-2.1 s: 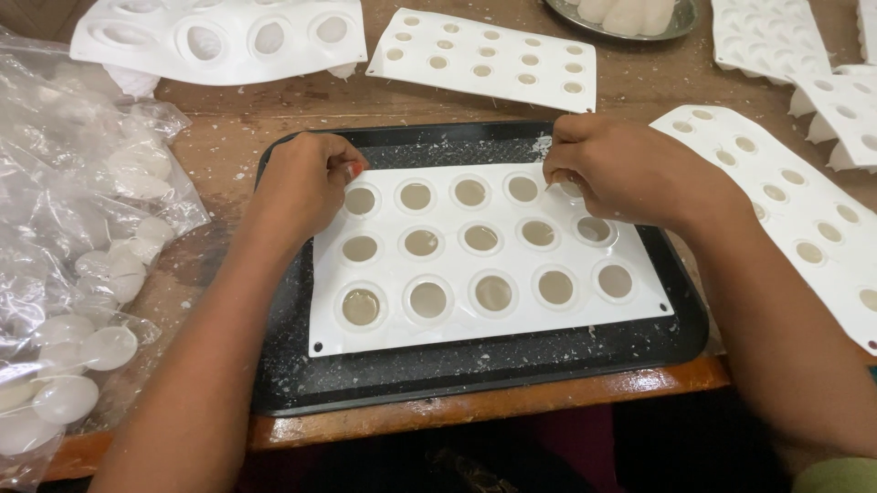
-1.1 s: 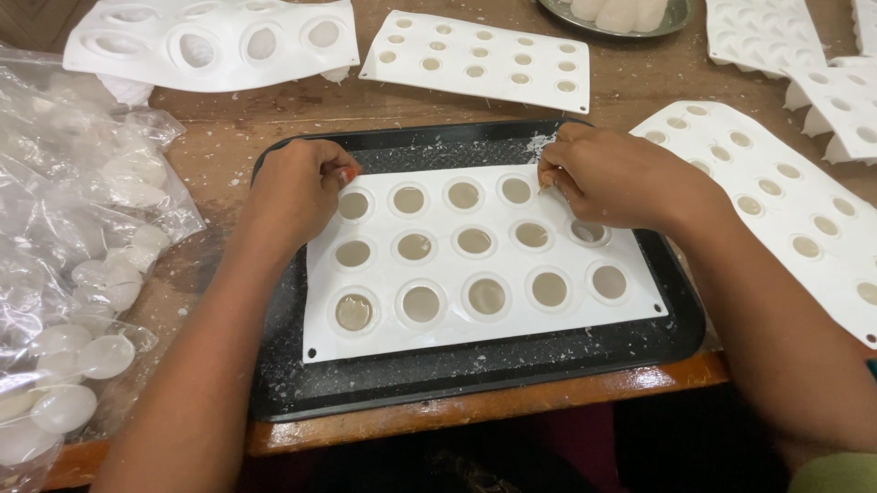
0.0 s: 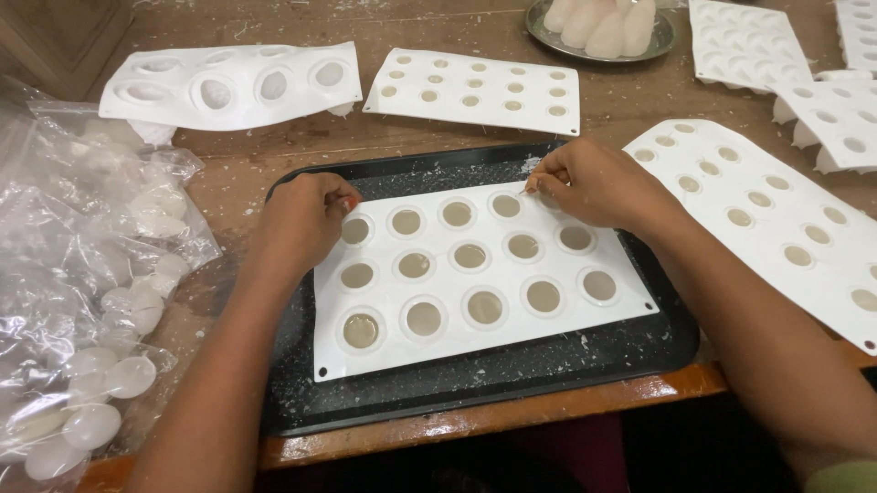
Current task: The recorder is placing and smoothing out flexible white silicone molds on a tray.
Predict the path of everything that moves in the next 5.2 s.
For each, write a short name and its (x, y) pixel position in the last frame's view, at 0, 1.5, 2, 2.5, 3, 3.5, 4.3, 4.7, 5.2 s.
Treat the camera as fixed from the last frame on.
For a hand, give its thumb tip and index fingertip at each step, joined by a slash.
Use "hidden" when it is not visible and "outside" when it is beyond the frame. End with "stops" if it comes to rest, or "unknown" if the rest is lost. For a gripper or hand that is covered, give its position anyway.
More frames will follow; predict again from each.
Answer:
thin wooden toothpick: (523, 192) hidden hidden hidden (520, 229) (514, 229) (505, 229) (500, 224) (547, 157)
left hand: (344, 205)/(353, 202) (335, 203)/(350, 205) (336, 203)/(351, 205) (338, 205)/(350, 206) (338, 206)/(351, 208) (338, 207)/(351, 207) (337, 208)/(350, 209) (393, 201)/(399, 198) (495, 213)/(494, 196)
right hand: (543, 187)/(538, 191) (554, 207)/(545, 219) (546, 213)/(541, 221) (545, 215)/(534, 227) (540, 217)/(529, 231) (533, 220)/(524, 231) (522, 219)/(517, 228) (516, 216)/(519, 223) (562, 149)/(561, 158)

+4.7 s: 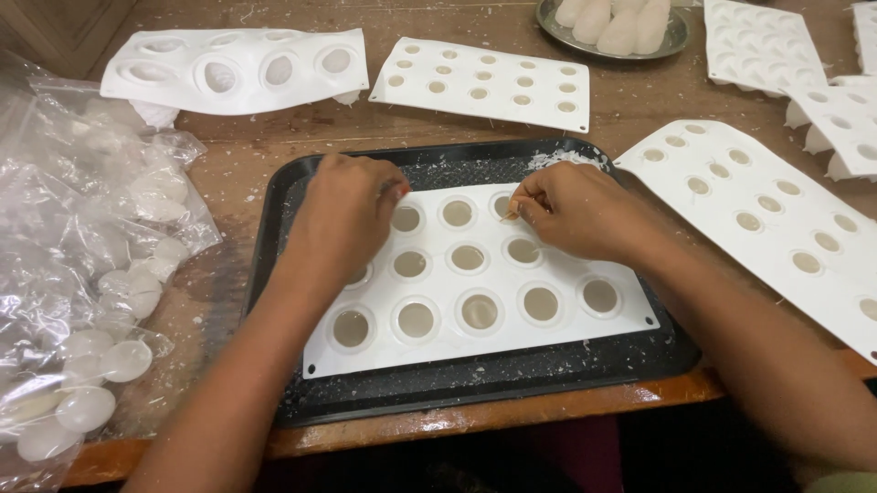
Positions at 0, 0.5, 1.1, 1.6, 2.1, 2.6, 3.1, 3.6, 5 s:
thin wooden toothpick: (504, 218) (555, 150) (559, 138) (524, 192) (502, 198) (496, 192) (491, 201) (499, 217) (490, 171)
curved white wax strip: hidden hidden hidden (494, 210) (426, 185) hidden hidden hidden (433, 177)
left hand: (396, 191)/(402, 188) (499, 206)/(499, 189) (511, 210)/(516, 215) (476, 197)/(489, 189) (416, 173)/(442, 171) (433, 187)/(444, 209) (445, 215)/(431, 222) (450, 215)/(436, 222) (438, 184)/(462, 197)
right hand: (520, 210)/(523, 218) (569, 142)/(569, 152) (579, 125)/(585, 132) (533, 184)/(541, 179) (508, 194)/(505, 190) (519, 190)/(501, 187) (507, 193)/(493, 194) (514, 204)/(502, 205) (476, 228)/(500, 196)

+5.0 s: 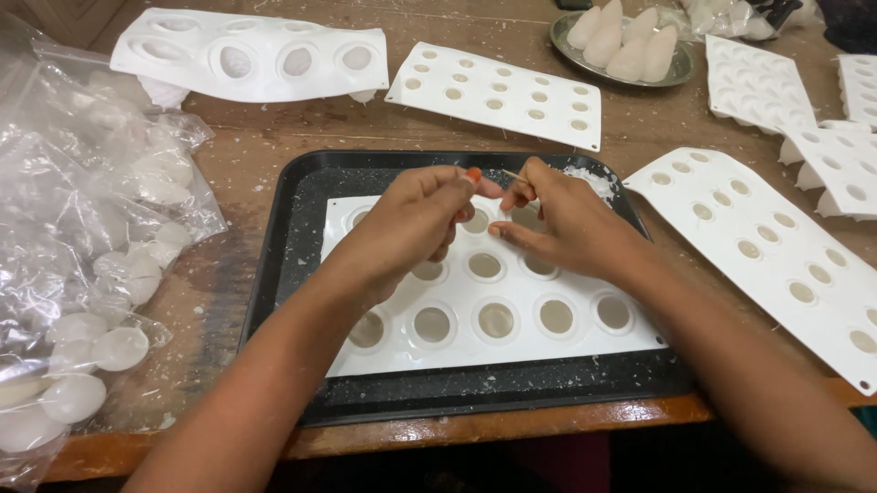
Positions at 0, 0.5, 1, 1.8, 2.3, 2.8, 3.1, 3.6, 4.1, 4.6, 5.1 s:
thin wooden toothpick: (515, 177) (559, 127) (526, 171) (662, 93) (617, 116) (500, 201) (500, 209) (497, 214) (500, 228) (498, 235) (487, 240)
curved white wax strip: (463, 178) (459, 198) (491, 206) hidden hidden hidden hidden hidden hidden hidden hidden
left hand: (469, 186)/(490, 201) (444, 152)/(469, 164) (458, 162)/(497, 182) (411, 132)/(446, 145) (401, 141)/(422, 139) (426, 212)/(431, 196) (423, 244)/(448, 212) (427, 266)/(451, 210) (428, 274)/(450, 212) (427, 273)/(449, 210) (427, 262)/(447, 213)
right hand: (497, 232)/(523, 202) (528, 194)/(562, 178) (493, 229)/(527, 197) (613, 143)/(648, 136) (593, 157)/(620, 154) (526, 211)/(509, 193) (515, 217)/(508, 205) (514, 221)/(505, 206) (515, 232)/(508, 220) (511, 235)/(503, 229) (502, 243)/(493, 234)

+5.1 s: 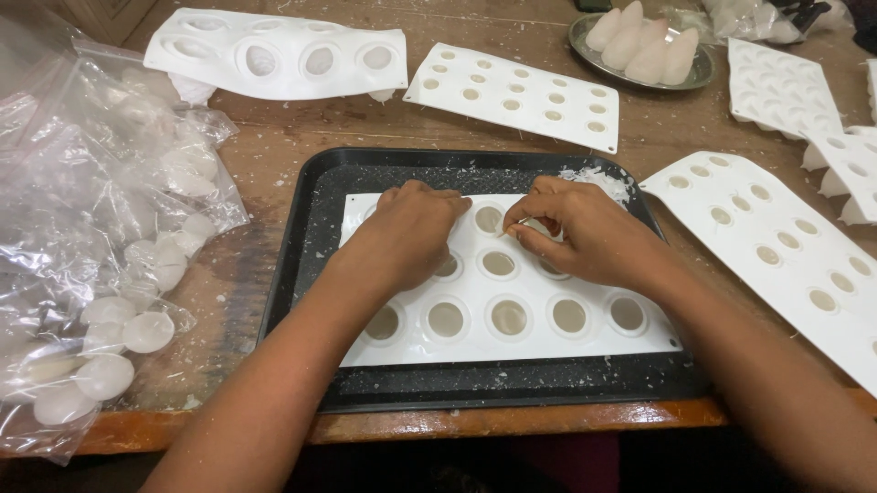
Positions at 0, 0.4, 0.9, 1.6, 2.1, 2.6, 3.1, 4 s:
thin wooden toothpick: (503, 233) (490, 232) (481, 228) (481, 207) (498, 203) (511, 225) (505, 215) (523, 218)
left hand: (443, 253)/(464, 205) (441, 254)/(464, 203) (443, 255)/(456, 221) (444, 257)/(463, 211) (441, 257)/(461, 212) (440, 251)/(460, 209) (473, 233)/(481, 203) (460, 209)/(471, 198)
right hand: (518, 236)/(509, 227) (507, 240)/(495, 225) (499, 238)/(485, 222) (496, 217)/(494, 200) (514, 207)/(516, 197) (529, 224)/(525, 220) (521, 218)/(517, 216) (542, 216)/(536, 211)

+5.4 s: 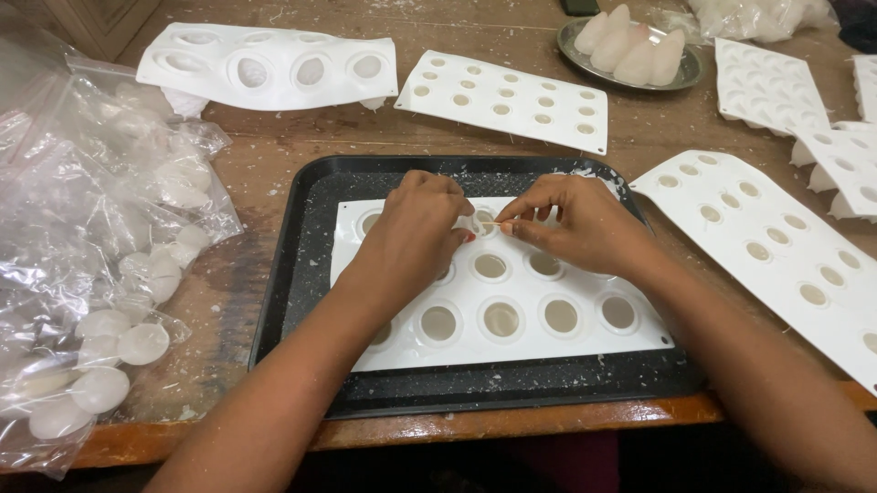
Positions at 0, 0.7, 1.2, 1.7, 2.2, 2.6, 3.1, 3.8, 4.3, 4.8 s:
thin wooden toothpick: (496, 223) (576, 173) (614, 172) (631, 164) (517, 199) (506, 226) (506, 219) (487, 210) (486, 203) (498, 201)
curled white wax strip: (478, 223) (567, 174) hidden hidden hidden hidden hidden hidden hidden hidden
left hand: (466, 238)/(469, 213) (555, 171)/(557, 170) (577, 166)/(587, 164) (572, 161)/(581, 153) (449, 178)/(468, 175) (410, 233)/(443, 206) (419, 233)/(447, 195) (456, 224)/(457, 204) (464, 219)/(467, 206) (468, 200)/(470, 202)
right hand: (509, 231)/(501, 222) (592, 183)/(585, 176) (633, 177)/(626, 167) (655, 169)/(649, 159) (541, 206)/(538, 197) (529, 232)/(528, 223) (524, 229)/(526, 219) (507, 214)/(503, 205) (507, 209)/(505, 203) (516, 207)/(515, 201)

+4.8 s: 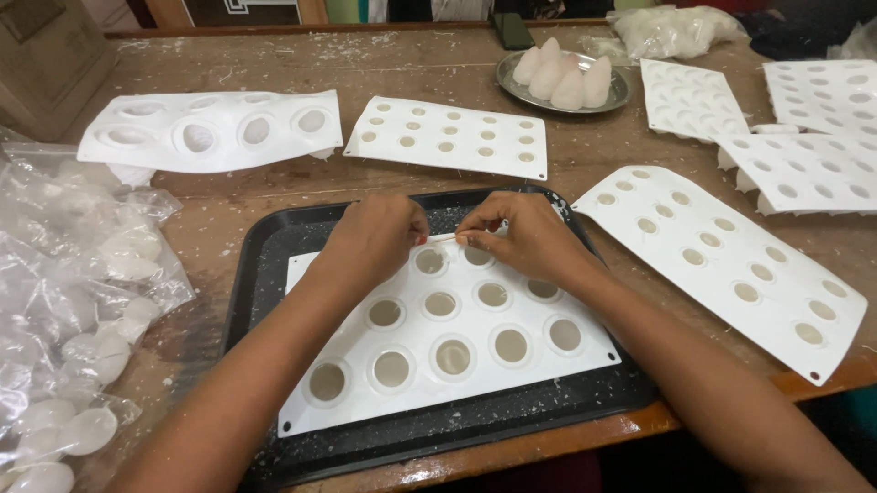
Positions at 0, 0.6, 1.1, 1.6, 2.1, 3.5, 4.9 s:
thin wooden toothpick: (443, 237) (462, 230) (569, 197) (575, 194) (461, 245) (450, 255) (465, 254)
left hand: (415, 238)/(417, 240) (440, 231)/(446, 227) (535, 195)/(529, 188) (517, 176)/(526, 179) (425, 227)/(430, 224) (387, 243)/(390, 237) (415, 243)/(423, 233)
right hand: (460, 242)/(460, 235) (476, 234)/(477, 230) (588, 198)/(584, 187) (595, 193)/(592, 184) (485, 246)/(479, 237) (478, 261)/(472, 254) (495, 260)/(485, 253)

